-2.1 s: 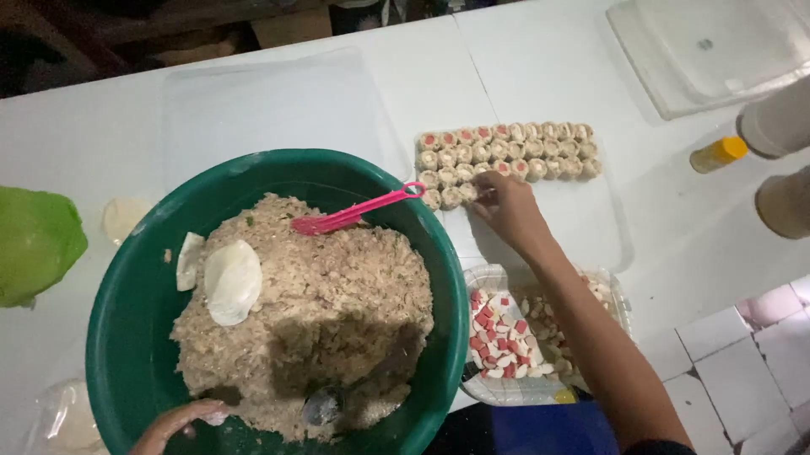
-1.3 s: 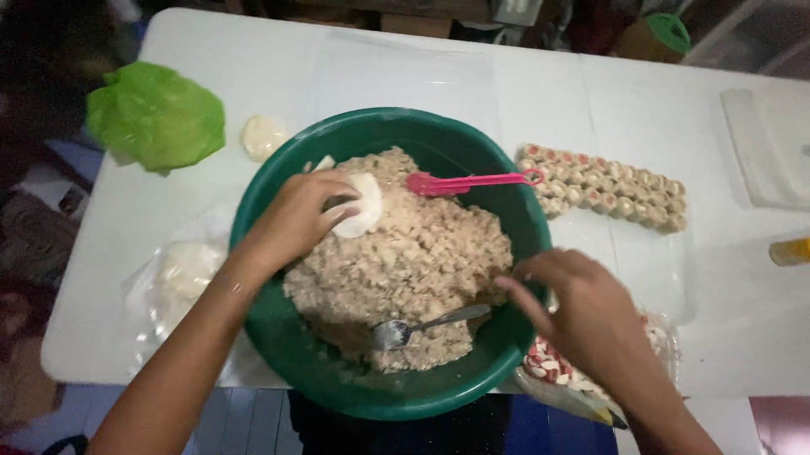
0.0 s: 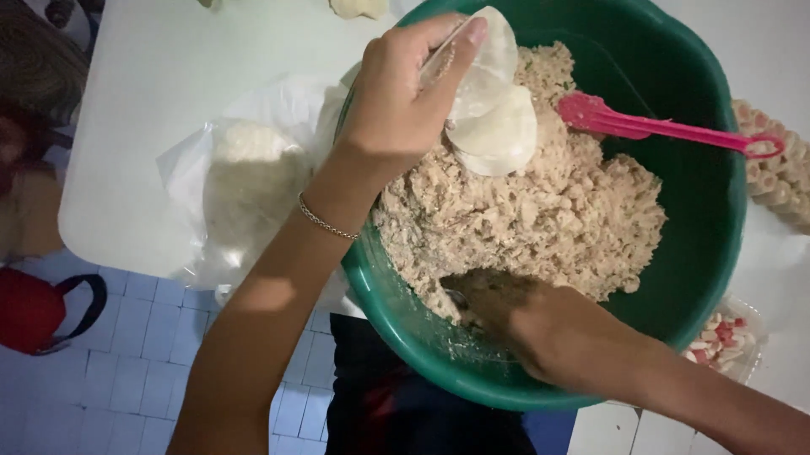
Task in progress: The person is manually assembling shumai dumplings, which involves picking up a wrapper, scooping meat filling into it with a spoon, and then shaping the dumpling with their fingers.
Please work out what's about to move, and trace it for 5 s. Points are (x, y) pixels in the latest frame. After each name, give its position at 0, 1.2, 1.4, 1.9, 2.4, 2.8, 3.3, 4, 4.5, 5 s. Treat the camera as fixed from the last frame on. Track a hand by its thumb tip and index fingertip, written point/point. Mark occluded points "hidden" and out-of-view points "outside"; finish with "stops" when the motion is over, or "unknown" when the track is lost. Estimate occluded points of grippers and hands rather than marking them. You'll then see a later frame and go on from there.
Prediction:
metal spoon: (466, 296) (631, 322) (662, 330) (641, 329) (700, 287) (752, 286) (667, 237) (657, 347) (638, 311) (624, 344)
shumai wrapper with filling: (478, 61) (545, 284) (523, 263) (520, 247) (530, 238) (563, 325) (452, 222) (508, 246) (502, 231) (489, 250)
left hand: (480, 35)/(472, 77) (575, 296)/(543, 351) (555, 276)/(572, 316) (526, 297)/(502, 231) (547, 272)/(542, 242) outside/(749, 363) (596, 317)/(552, 265) (551, 290)/(563, 296) (573, 313)/(580, 227) (530, 293)/(554, 268)
right hand: (511, 334)/(516, 350) (658, 329)/(674, 367) (703, 344)/(714, 382) (669, 374)/(642, 345) (651, 343)/(693, 375) (669, 374)/(701, 364) (675, 271)/(649, 283) (686, 397)/(686, 379) (665, 358)/(667, 361) (650, 366)/(611, 368)

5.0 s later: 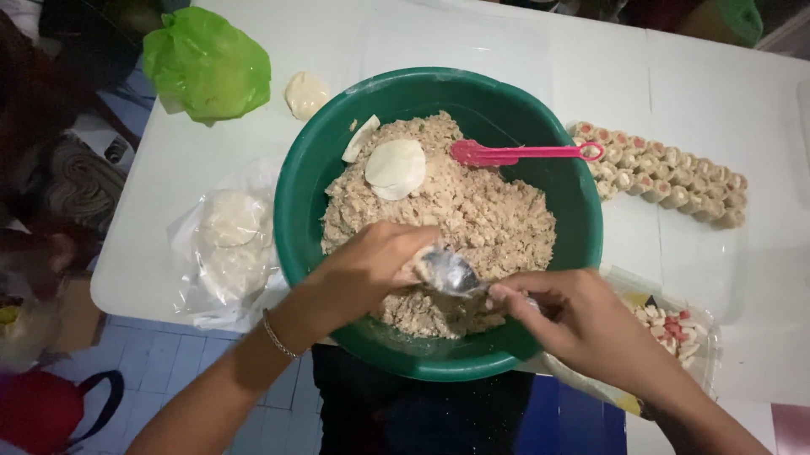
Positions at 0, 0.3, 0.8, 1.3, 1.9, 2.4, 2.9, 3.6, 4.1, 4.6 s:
metal spoon: (478, 287) (484, 281) (560, 244) (497, 291) (494, 278) (498, 276) (467, 283) (487, 288) (468, 283) (490, 268)
shumai wrapper with filling: (419, 263) (395, 253) (395, 247) (424, 274) (423, 250) (413, 250) (427, 272) (411, 266) (412, 269) (414, 247)
left hand: (425, 272)/(437, 250) (413, 275)/(407, 248) (432, 272)/(413, 248) (433, 290)/(455, 261) (442, 284)/(443, 237) (428, 261)/(438, 250) (446, 277)/(438, 266) (430, 279)/(437, 268) (434, 302)/(443, 255) (440, 275)/(437, 248)
right hand: (494, 297)/(482, 313) (511, 295)/(494, 307) (582, 299)/(589, 283) (520, 323)/(522, 318) (516, 312)/(524, 304) (522, 301)/(539, 308) (497, 316)/(514, 315) (514, 313)/(531, 315) (486, 306)/(508, 310) (514, 302)/(523, 306)

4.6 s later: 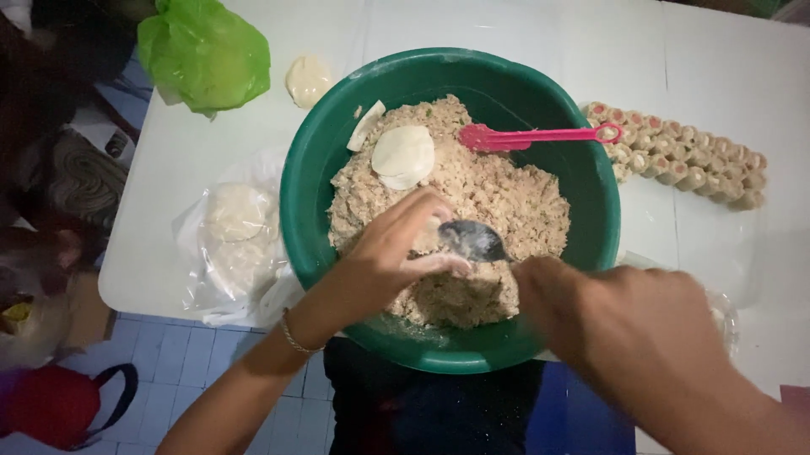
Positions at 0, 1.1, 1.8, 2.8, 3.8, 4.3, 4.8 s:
metal spoon: (505, 257) (491, 278) hidden (447, 281) stops
shumai wrapper with filling: (430, 238) (413, 262) (470, 277) (708, 209) (648, 175) (639, 177) (639, 177)
left hand: (458, 266)/(454, 238) (473, 318)/(445, 272) (440, 330)/(449, 186) (353, 285)/(366, 233) (298, 284)/(325, 268) (387, 261)/(402, 252) (417, 151)/(413, 146)
right hand: (534, 293)/(543, 297) (500, 285)/(504, 273) (464, 305)/(467, 257) (690, 225)/(691, 196) (639, 190)/(654, 168) (662, 199)/(684, 170) (511, 261)/(528, 244)

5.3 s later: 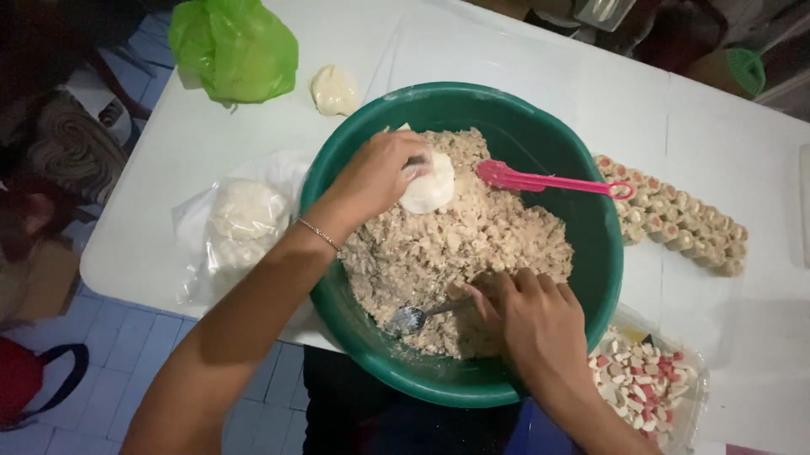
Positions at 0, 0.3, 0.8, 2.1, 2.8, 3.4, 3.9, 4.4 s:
metal spoon: (438, 310) (426, 323) (420, 305) (507, 315) (544, 296) (495, 301) (572, 255) (602, 287)
shumai wrapper with filling: (427, 181) (391, 113) (400, 132) (406, 123) (472, 267) (450, 278) (498, 278) (485, 300)
left hand: (426, 167)/(429, 169) (362, 85)/(373, 90) (396, 112)/(402, 94) (406, 122)/(412, 119) (452, 249)/(473, 249) (442, 303)/(435, 247) (501, 311)/(483, 260) (548, 322)/(526, 286)
right hand: (471, 294)/(501, 292) (440, 323)/(464, 318) (456, 328)/(437, 311) (523, 312)/(510, 351) (566, 309)/(580, 339) (516, 336)/(515, 316) (525, 300)/(537, 298) (550, 329)/(557, 347)

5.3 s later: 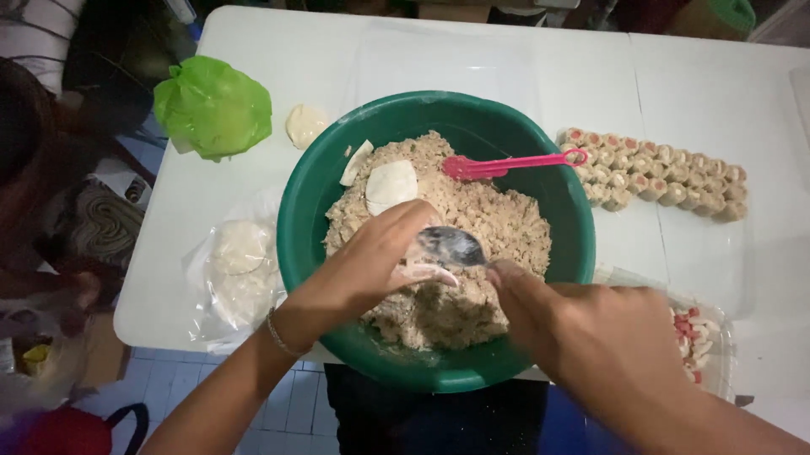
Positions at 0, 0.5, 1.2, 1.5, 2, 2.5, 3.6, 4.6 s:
metal spoon: (483, 262) (482, 261) (488, 256) (485, 261) (454, 298) (448, 295) (479, 312) (458, 279)
shumai wrapper with filling: (415, 249) (417, 250) (363, 245) (382, 257) (392, 282) (394, 278) (411, 303) (407, 272)
left hand: (448, 279)/(435, 220) (443, 280)/(442, 216) (381, 266)/(376, 220) (386, 269)/(393, 232) (413, 281)/(412, 273) (408, 295)/(424, 268) (449, 374)/(446, 309) (434, 299)/(438, 247)
right hand: (504, 300)/(497, 271) (506, 303)/(496, 275) (503, 278)/(491, 266) (505, 282)/(511, 285) (474, 325)/(475, 316) (473, 325)/(473, 304) (499, 314)/(525, 335) (493, 313)/(494, 300)

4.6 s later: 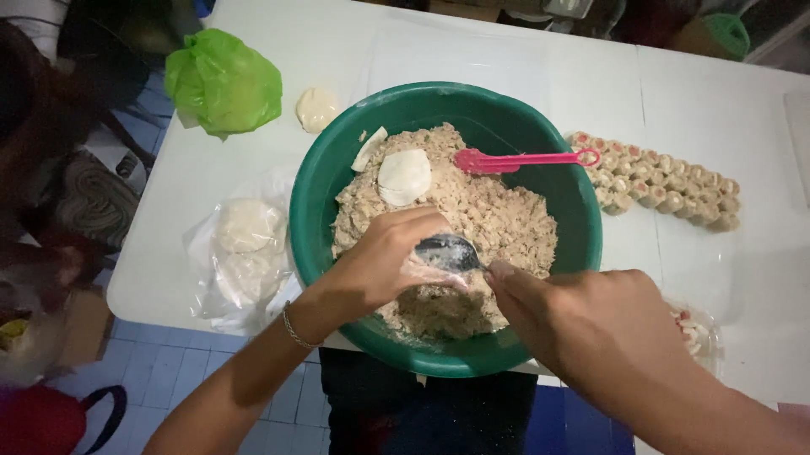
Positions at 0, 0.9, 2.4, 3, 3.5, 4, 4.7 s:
metal spoon: (478, 265) (500, 263) (494, 262) (474, 268) (486, 258) (493, 257) (467, 288)
shumai wrapper with filling: (425, 257) (431, 241) (436, 244) (429, 257) (429, 248) (427, 241) (410, 246)
left hand: (451, 284)/(458, 233) (443, 272)/(456, 218) (459, 275)/(455, 234) (453, 265)/(455, 250) (455, 265)/(456, 239) (453, 266)/(461, 233) (459, 301)/(445, 255)
right hand: (513, 299)/(514, 287) (520, 291)/(527, 292) (512, 288)/(521, 287) (501, 294)/(509, 295) (510, 285)/(516, 284) (512, 286)/(521, 291) (486, 289)/(486, 287)

